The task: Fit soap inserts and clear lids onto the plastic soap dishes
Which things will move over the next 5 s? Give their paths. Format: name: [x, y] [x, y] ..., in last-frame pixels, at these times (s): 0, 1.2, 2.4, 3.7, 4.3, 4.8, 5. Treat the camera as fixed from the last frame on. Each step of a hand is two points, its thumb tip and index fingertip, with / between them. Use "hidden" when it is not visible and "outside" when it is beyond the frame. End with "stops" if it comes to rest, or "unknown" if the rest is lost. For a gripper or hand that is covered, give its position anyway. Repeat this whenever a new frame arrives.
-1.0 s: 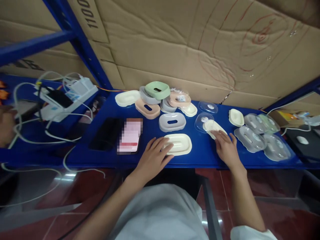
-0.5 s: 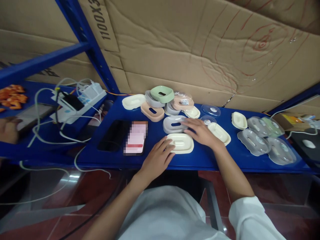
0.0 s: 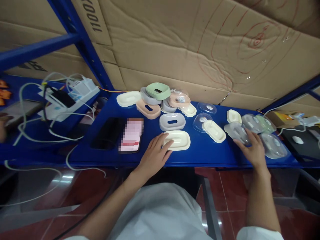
cream soap dish base: [177, 140] [174, 147] [170, 141] [168, 147] [168, 140] hidden hidden
grey slotted soap insert: [173, 121] [173, 121] [173, 121] [167, 137] [167, 139] stops
grey slotted soap insert: [237, 133] [176, 137] [222, 110] stops
clear plastic lid: [237, 132] [207, 115] [207, 115] [207, 115] [205, 116] [167, 137] [167, 138]
left hand: [170, 150]/[174, 142] [179, 147]/[172, 129] [166, 152]/[166, 149] [162, 151]/[167, 144] [162, 151]/[166, 145] [161, 151]/[162, 136] [161, 150]/[161, 136]
right hand: [233, 139]/[244, 129] [180, 149]/[173, 140] [202, 138]/[199, 126] [187, 143]/[182, 134] [200, 120]/[208, 118] [175, 151]/[175, 135] [176, 149]/[173, 139]

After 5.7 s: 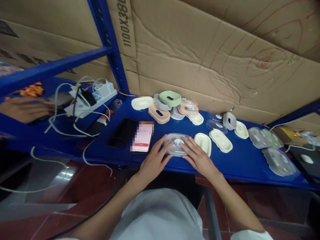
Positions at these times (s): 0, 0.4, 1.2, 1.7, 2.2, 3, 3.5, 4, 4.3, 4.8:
grey slotted soap insert: [177, 145] [178, 145] [187, 128] [195, 131] [202, 128] stops
cream soap dish base: [221, 141] [221, 141] [221, 141] [221, 141] [221, 141] [225, 136] [224, 135] [225, 133] [227, 134] [214, 142]
cream soap dish base: [203, 143] [203, 143] [212, 146] stops
clear plastic lid: [177, 143] [178, 143] [188, 127] [196, 130] [203, 127] stops
peach slotted soap insert: [159, 114] [159, 114] [159, 114] [159, 114] [167, 120] [176, 146] [176, 146] [177, 146] [177, 146] [174, 141]
left hand: [170, 154]/[174, 141] [174, 155]/[178, 144] [183, 135]/[186, 127] [194, 138]/[197, 129] [185, 133]/[183, 124] [173, 154]/[177, 151] [172, 156]/[176, 153] [173, 157]/[176, 154] [173, 157]/[177, 155] [169, 153]/[172, 148]
right hand: [185, 157]/[180, 144] [189, 155]/[184, 141] [216, 159]/[212, 154] [199, 139]/[198, 128] [206, 135]/[207, 126] [225, 142]/[227, 138] [224, 143]/[225, 142] [231, 146]/[227, 141] [236, 142]/[234, 140] [222, 158]/[218, 153]

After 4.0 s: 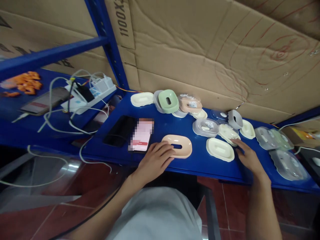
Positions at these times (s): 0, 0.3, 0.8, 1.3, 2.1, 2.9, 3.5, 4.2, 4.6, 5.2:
cream soap dish base: [229, 134] [231, 135] [217, 145] [179, 153] [176, 145] [177, 148] hidden hidden hidden hidden
clear plastic lid: [225, 125] [225, 125] [225, 125] [225, 125] [225, 125] [235, 125] [176, 148] [176, 147] [176, 147] [181, 144]
left hand: [172, 158]/[176, 155] [172, 158]/[176, 156] [168, 155]/[171, 149] [170, 156]/[174, 151] [171, 155]/[175, 150] [172, 160]/[175, 145] [171, 160]/[174, 141] [173, 161]/[177, 142] [173, 160]/[177, 144] [177, 156]/[182, 140]
right hand: [234, 147]/[230, 141] [240, 143]/[238, 141] [226, 161]/[221, 156] [193, 160]/[188, 154] [209, 151]/[204, 140] [239, 138]/[243, 132] [186, 163]/[184, 151] [187, 161]/[186, 146] [187, 162]/[186, 147] [211, 155]/[207, 147]

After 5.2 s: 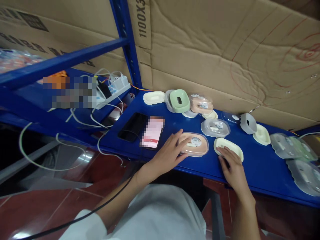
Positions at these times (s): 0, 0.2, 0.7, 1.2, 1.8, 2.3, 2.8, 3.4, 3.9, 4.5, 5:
grey slotted soap insert: [248, 123] [248, 123] [248, 123] [246, 122] [242, 118] [233, 138] [195, 152] [197, 147] [198, 143] [194, 143] [191, 146]
cream soap dish base: [229, 149] [228, 148] [232, 146] [238, 147] [238, 147] [238, 147] [236, 146] [203, 158] [199, 144] [195, 143] hidden
clear plastic lid: [194, 143] [194, 143] [193, 141] [195, 134] [196, 137] [196, 127] [196, 122] stops
peach slotted soap insert: [193, 145] [193, 144] [192, 143] [195, 136] [196, 139] [195, 128] [195, 124] stops
left hand: [186, 155]/[192, 139] [185, 157]/[192, 139] [187, 152]/[191, 141] [189, 145]/[193, 134] [185, 146]/[192, 136] [192, 146]/[197, 127] [185, 161]/[190, 159] [190, 157]/[194, 154] [188, 155]/[193, 152] [186, 156]/[188, 150] [183, 156]/[185, 153]
right hand: [220, 157]/[216, 149] [218, 157]/[215, 148] [228, 154]/[224, 147] [237, 129]/[244, 120] [245, 128]/[250, 121] [236, 157]/[237, 146] [227, 158]/[227, 148] [207, 164]/[213, 147] [208, 158]/[204, 147] [202, 158]/[199, 148] [175, 113]/[175, 106]

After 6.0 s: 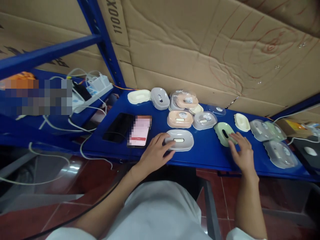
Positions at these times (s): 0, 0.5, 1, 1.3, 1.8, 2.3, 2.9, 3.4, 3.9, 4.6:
grey slotted soap insert: [179, 140] [179, 139] [179, 139] [178, 139] [179, 139] [178, 139] [176, 140] [216, 121] [223, 114] [222, 114]
clear plastic lid: [217, 110] [217, 110] [216, 109] [209, 115] [212, 115] [179, 135] [176, 138] [216, 119] [223, 113] [223, 112]
green slotted soap insert: [226, 134] [226, 134] [226, 134] [226, 134] [226, 134] [226, 134] [226, 134] [226, 134] [226, 134] [220, 143]
cream soap dish base: [139, 96] [139, 96] [139, 96] [139, 96] [139, 96] [139, 96] [139, 96] [139, 96] [142, 96] [150, 106]
left hand: [172, 150]/[176, 144] [172, 150]/[176, 143] [172, 151]/[176, 144] [172, 150]/[175, 140] [172, 150]/[175, 140] [171, 150]/[170, 128] [170, 149]/[173, 136] [157, 122]/[156, 112] [147, 100]/[141, 98] [144, 110]/[146, 109]
right hand: [231, 141]/[230, 135] [232, 123]/[237, 123] [214, 112]/[216, 108] [221, 120]/[222, 114] [216, 116]/[219, 112] [192, 151]/[187, 146] [182, 151]/[178, 138] [214, 132]/[223, 118] [226, 116]/[227, 112] [219, 156]/[218, 147]

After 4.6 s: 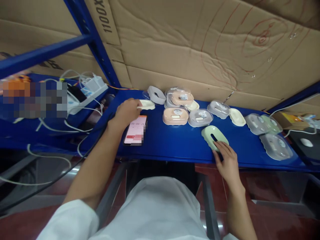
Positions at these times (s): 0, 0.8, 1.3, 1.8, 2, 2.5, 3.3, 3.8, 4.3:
green slotted soap insert: [214, 138] [180, 140] [172, 142] stops
cream soap dish base: [145, 105] [169, 145] [173, 142] [174, 144] [173, 144] [174, 143] hidden hidden hidden
grey slotted soap insert: [156, 95] [156, 95] [156, 95] [153, 96] [152, 92] [212, 138] [207, 135] stops
clear plastic lid: [148, 94] [148, 94] [148, 94] [148, 94] [148, 94] [148, 94] [147, 100] [167, 122] [171, 141]
left hand: [139, 109]/[141, 107] [167, 151]/[170, 146] [167, 153]/[170, 147] [166, 154]/[169, 149] [166, 154]/[169, 149] [166, 153]/[170, 149] [167, 154]/[170, 148] [166, 152]/[166, 138] [166, 153]/[163, 133]
right hand: [215, 151]/[214, 142] [188, 156]/[183, 145] [180, 150]/[176, 142] [153, 105]/[155, 101] [158, 102]/[157, 99] [221, 153]/[216, 146] [146, 107]/[150, 95] [171, 135]/[169, 118] [177, 156]/[169, 144]

